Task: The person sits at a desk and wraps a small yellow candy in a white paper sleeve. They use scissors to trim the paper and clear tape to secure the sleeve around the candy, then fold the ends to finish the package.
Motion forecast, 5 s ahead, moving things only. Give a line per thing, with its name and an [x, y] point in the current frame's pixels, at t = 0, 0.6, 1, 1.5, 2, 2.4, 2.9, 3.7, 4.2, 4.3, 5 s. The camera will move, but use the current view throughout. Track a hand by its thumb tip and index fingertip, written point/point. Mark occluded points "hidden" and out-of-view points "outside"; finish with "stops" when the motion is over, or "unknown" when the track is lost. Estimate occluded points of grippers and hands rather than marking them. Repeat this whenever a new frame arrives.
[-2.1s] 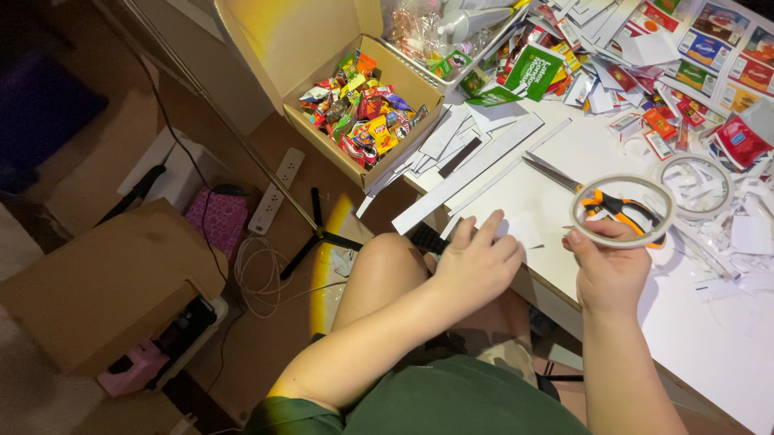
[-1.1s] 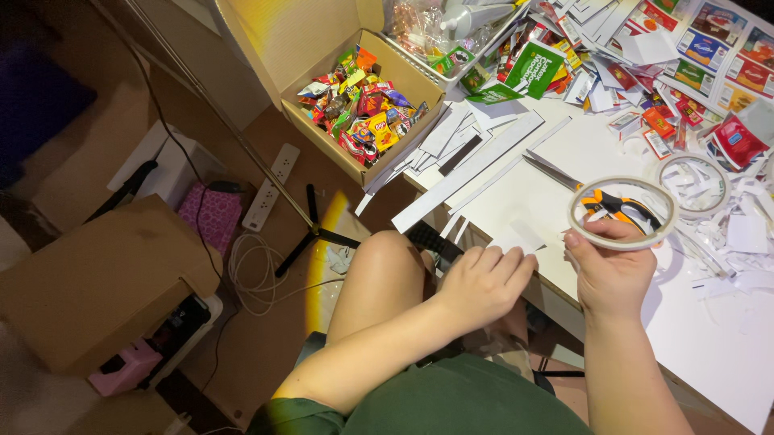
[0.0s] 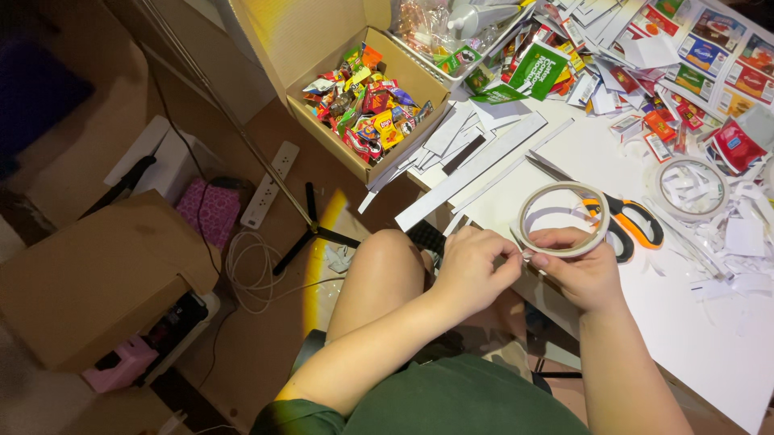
white tape roll: [564, 220] [590, 213] [594, 209] [595, 206] [578, 202] [577, 202] [576, 194] [572, 190] [568, 188] [568, 187] [582, 212]
small green printed wrapper with white back: [514, 239] [520, 237] [522, 230] [519, 237] [516, 235] [518, 237] [519, 237] [521, 239] [525, 240] [525, 242] [520, 258]
left hand: [519, 259]/[514, 262] [513, 270]/[516, 241] [521, 266]/[541, 235] [502, 275]/[522, 256] [508, 271]/[530, 251] [504, 263]/[522, 247] [508, 255]/[520, 250] [502, 261]/[517, 252] [513, 239]/[519, 226] [507, 243]/[512, 231] [529, 244]/[527, 248]
right hand: [531, 256]/[543, 242] [535, 231]/[550, 220] [542, 230]/[556, 221] [542, 219]/[554, 209] [529, 218]/[538, 208] [525, 222]/[535, 210] [536, 223]/[543, 212] [536, 214]/[539, 210] [534, 217]/[541, 208] [534, 216]/[540, 207] [535, 237]/[547, 226]

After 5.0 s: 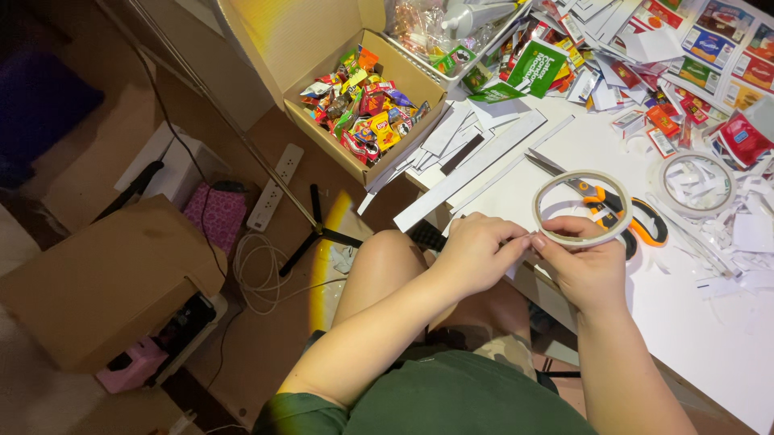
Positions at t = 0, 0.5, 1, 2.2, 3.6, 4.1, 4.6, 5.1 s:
white tape roll: [582, 209] [656, 221] [642, 216] [644, 227] stops
small green printed wrapper with white back: [520, 256] [511, 259] [522, 279] [508, 226] stops
short piece of white tape: [462, 227] [462, 227] [462, 227] [463, 228] [554, 256] [530, 246] stops
left hand: [527, 242]/[526, 246] [508, 236]/[518, 243] [525, 267]/[528, 264] [458, 242]/[468, 247] [503, 271]/[511, 256] [490, 265]/[511, 250] stops
right hand: [534, 235]/[546, 223] [587, 252]/[605, 243] [603, 230]/[624, 227] [546, 249]/[532, 242] [565, 255]/[565, 246] [535, 248]/[535, 248] [531, 246]/[530, 247] [530, 246]/[527, 247]

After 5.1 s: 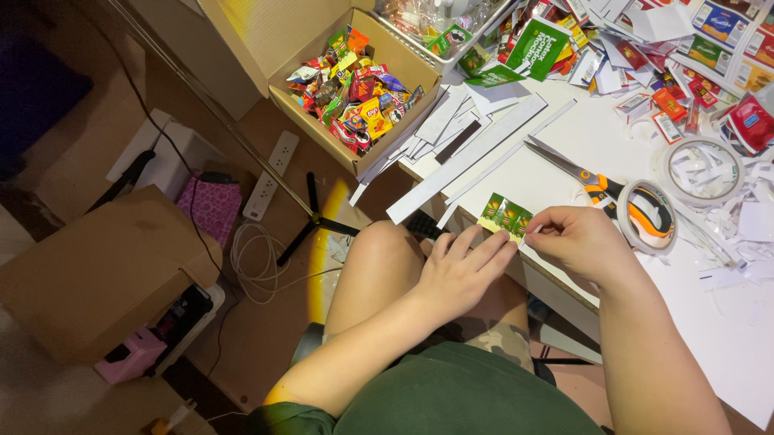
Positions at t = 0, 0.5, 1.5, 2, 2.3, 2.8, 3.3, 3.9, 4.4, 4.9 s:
small green printed wrapper with white back: [505, 217] [505, 217] [507, 217] [507, 217] [507, 218] [506, 218] [506, 218] [506, 218] [507, 214] [525, 225]
left hand: [488, 255]/[511, 241] [488, 256]/[513, 242] [490, 253]/[514, 245] [489, 253]/[514, 246] [489, 255]/[515, 246] [491, 254]/[515, 244] [494, 253]/[515, 246] [509, 260]/[517, 247] [515, 238]/[525, 234] [501, 211]/[507, 208]
right hand: [528, 238]/[525, 238] [530, 238]/[525, 239] [537, 226]/[536, 230] [534, 225]/[533, 230] [532, 223]/[532, 229] [523, 233]/[545, 211] [534, 216]/[554, 204] [545, 208]/[555, 192] [532, 242]/[527, 233] [522, 241]/[527, 222]

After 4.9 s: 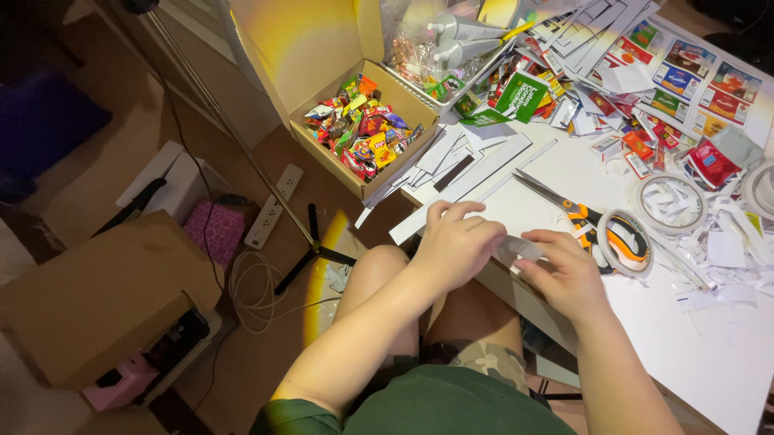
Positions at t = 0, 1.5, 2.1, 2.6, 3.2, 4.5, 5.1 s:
white tape roll: [625, 243] [625, 243] [619, 245] [623, 244] [668, 241] [658, 247] [658, 247]
orange and black scissors: [580, 217] [580, 217] [580, 217] [580, 217] [580, 217] [584, 208] [539, 234]
long thin paper strip, white with black back: [505, 179] [505, 179] [502, 180] [499, 183] [468, 180] [469, 187] [458, 183]
left hand: [495, 236]/[500, 233] [433, 226]/[435, 218] [437, 227]/[437, 230] [435, 216]/[439, 215] [419, 217]/[419, 206] [437, 224]/[439, 220] [425, 210]/[426, 209]
right hand: [515, 264]/[520, 247] [536, 247]/[543, 244] [621, 265]/[612, 245] [602, 257]/[606, 259] [633, 248]/[659, 227] [602, 247]/[610, 210] [565, 247]/[551, 236]

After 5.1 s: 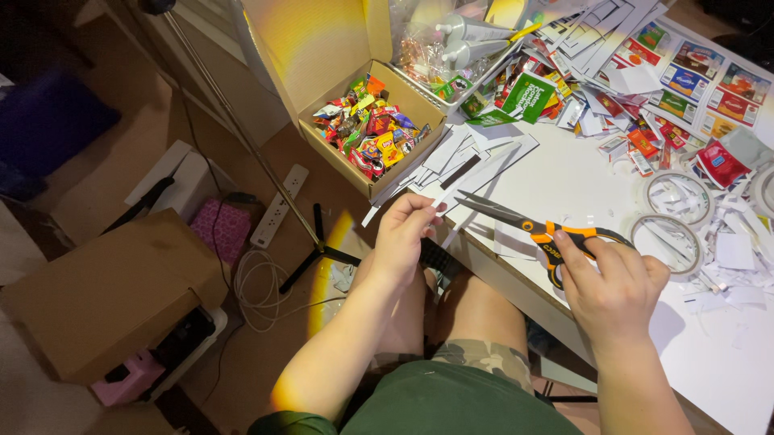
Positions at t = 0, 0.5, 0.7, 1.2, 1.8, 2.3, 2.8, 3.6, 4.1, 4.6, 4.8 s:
orange and black scissors: [547, 233] [551, 235] [554, 233] [550, 246] [540, 248] [538, 229] [515, 202] [524, 201] [554, 205] [560, 229] [535, 231]
long thin paper strip, white with black back: [466, 182] [461, 184] [456, 199] [463, 211] [465, 175] [470, 221] [457, 238] [459, 240] [465, 231] [477, 247] [479, 256]
left hand: [432, 209]/[434, 208] [431, 210]/[431, 210] [439, 214]/[439, 214] [455, 223]/[455, 177] [459, 192]/[461, 164] [469, 229]/[469, 221] [467, 243]/[470, 240] [468, 243]/[471, 242] [461, 233]/[464, 234] [472, 248]/[472, 246] [481, 256]/[482, 254]
right hand: [573, 247]/[559, 236] [577, 248]/[561, 241] [581, 245]/[562, 237] [579, 278]/[569, 249] [535, 294]/[550, 239] [517, 271]/[526, 231] [488, 235]/[511, 203] [489, 232]/[514, 206] [522, 230]/[547, 208] [528, 260]/[559, 236] [499, 262]/[535, 228]

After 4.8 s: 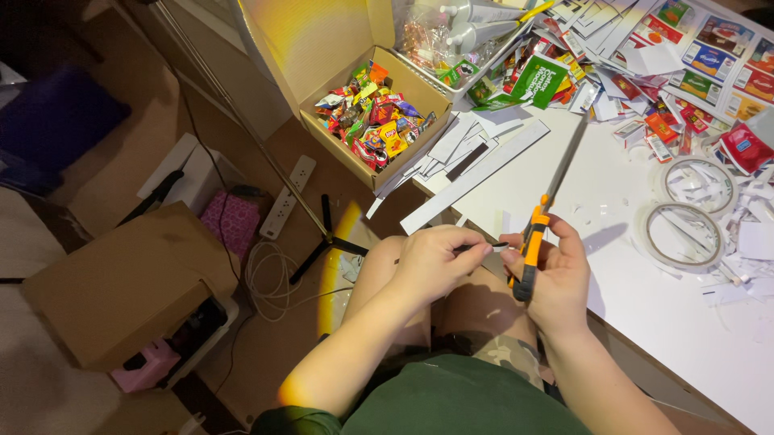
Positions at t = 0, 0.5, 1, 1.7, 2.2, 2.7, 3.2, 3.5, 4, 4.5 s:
orange and black scissors: [539, 220] [534, 225] [550, 210] [484, 277] [484, 280] [483, 279] [484, 271] [487, 267] [515, 260] [515, 273]
long thin paper strip, white with black back: [481, 247] [481, 246] [486, 244] [448, 191] [450, 191] [455, 192] [459, 190] [454, 193] [475, 161] [449, 180]
left hand: [483, 246]/[484, 244] [479, 244]/[480, 244] [479, 242]/[480, 243] [441, 193]/[448, 198] [438, 194]/[446, 200] [444, 194]/[449, 198] [446, 195]/[448, 195] [442, 202]/[448, 190] [466, 171]/[478, 160] [460, 195]/[465, 194]
right hand: [502, 252]/[540, 217] [496, 252]/[538, 215] [508, 244]/[541, 212] [479, 321]/[474, 269] [480, 318]/[470, 275] [479, 316]/[467, 280] [476, 304]/[472, 283] [475, 296]/[482, 300] [507, 288]/[494, 261] [508, 306]/[493, 273]

